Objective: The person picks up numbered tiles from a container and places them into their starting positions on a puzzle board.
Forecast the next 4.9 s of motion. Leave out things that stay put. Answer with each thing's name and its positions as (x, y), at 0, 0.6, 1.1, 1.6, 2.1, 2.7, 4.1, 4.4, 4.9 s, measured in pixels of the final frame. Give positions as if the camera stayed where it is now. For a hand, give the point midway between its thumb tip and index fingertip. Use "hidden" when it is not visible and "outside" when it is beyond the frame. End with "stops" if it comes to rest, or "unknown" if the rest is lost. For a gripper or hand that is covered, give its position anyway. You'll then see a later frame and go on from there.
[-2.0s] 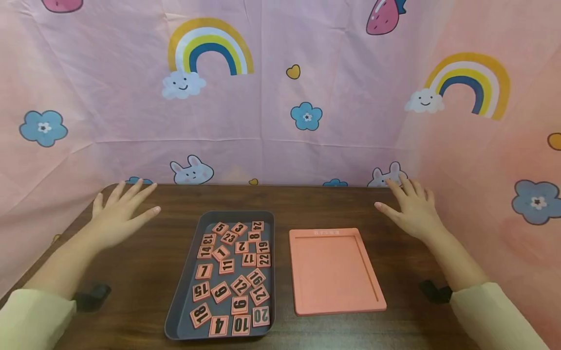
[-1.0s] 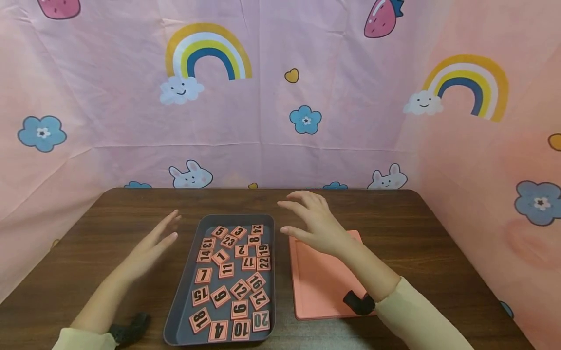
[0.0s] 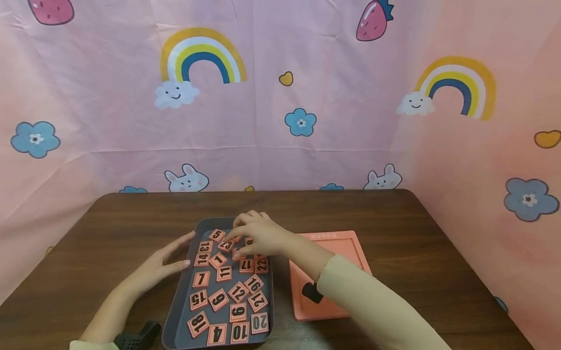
pink number 1 tile: (217, 261) (217, 261) (218, 260) (220, 259) (232, 251) (269, 244) (299, 247) stops
right hand: (221, 249) (215, 252) (208, 258) (211, 258) (226, 250) (263, 245) (292, 248) stops

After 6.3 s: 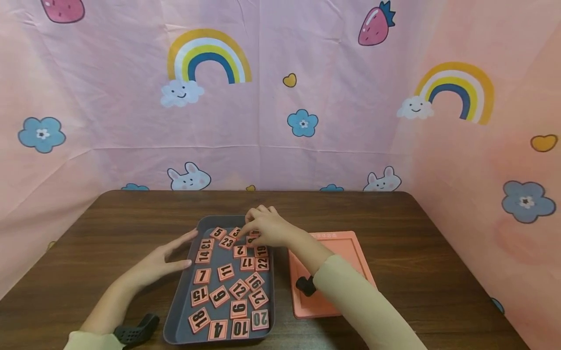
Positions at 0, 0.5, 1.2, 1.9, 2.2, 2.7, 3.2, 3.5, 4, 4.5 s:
pink number 2 tile: (240, 251) (240, 251) (240, 255) (250, 248) (260, 244) (287, 238) (310, 239) (319, 243) (315, 247) (313, 247)
right hand: (234, 243) (230, 247) (232, 253) (246, 249) (256, 247) (282, 244) (305, 245) (313, 248) (309, 253) (306, 254)

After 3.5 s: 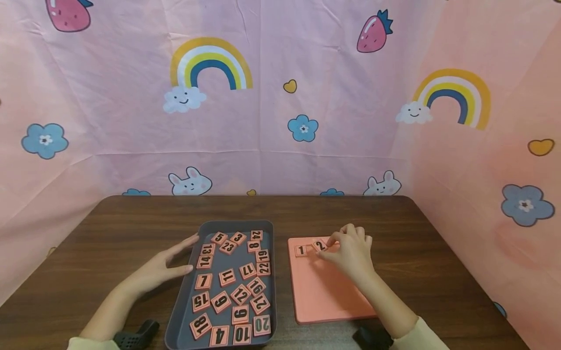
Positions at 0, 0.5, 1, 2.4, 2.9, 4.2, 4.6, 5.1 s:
right hand: (313, 252) (309, 257) (307, 258) (249, 233) (234, 236) (233, 244) (232, 244) (233, 239)

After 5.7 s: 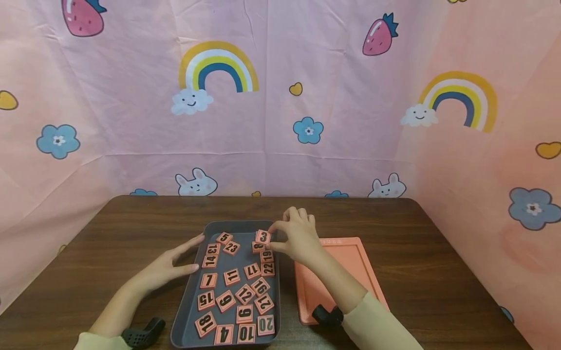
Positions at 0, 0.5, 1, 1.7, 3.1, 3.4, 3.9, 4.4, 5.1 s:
pink number 3 tile: (262, 237) (294, 242) (320, 245) (331, 251) stops
right hand: (259, 241) (290, 244) (315, 247) (326, 250) (314, 244) (301, 248) (278, 261) (262, 268) (246, 266)

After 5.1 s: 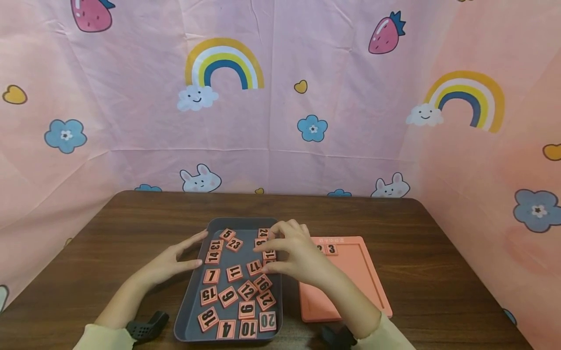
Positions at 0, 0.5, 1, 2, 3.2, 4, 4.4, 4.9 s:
pink number 4 tile: (226, 330) (226, 330) (226, 330) (226, 330) (222, 326) (254, 281) (284, 264) (323, 250)
right hand: (249, 262) (244, 264) (241, 267) (217, 316) (214, 321) (250, 284) (279, 269) (318, 255)

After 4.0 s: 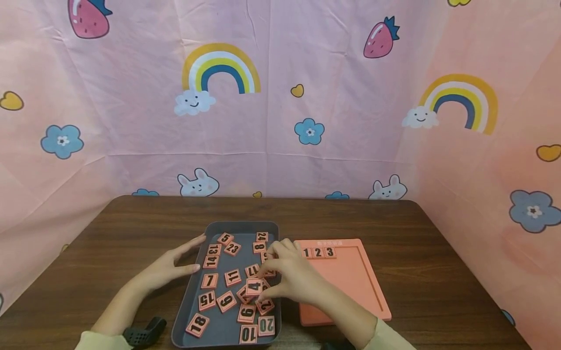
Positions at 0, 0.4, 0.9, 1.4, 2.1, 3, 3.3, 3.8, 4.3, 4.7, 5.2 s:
pink number 4 tile: (253, 287) (283, 269) (322, 254) (340, 249) stops
right hand: (250, 289) (278, 274) (317, 259) (333, 254) (337, 258) (335, 248) (322, 248) (290, 253) (257, 264) (241, 254) (226, 238)

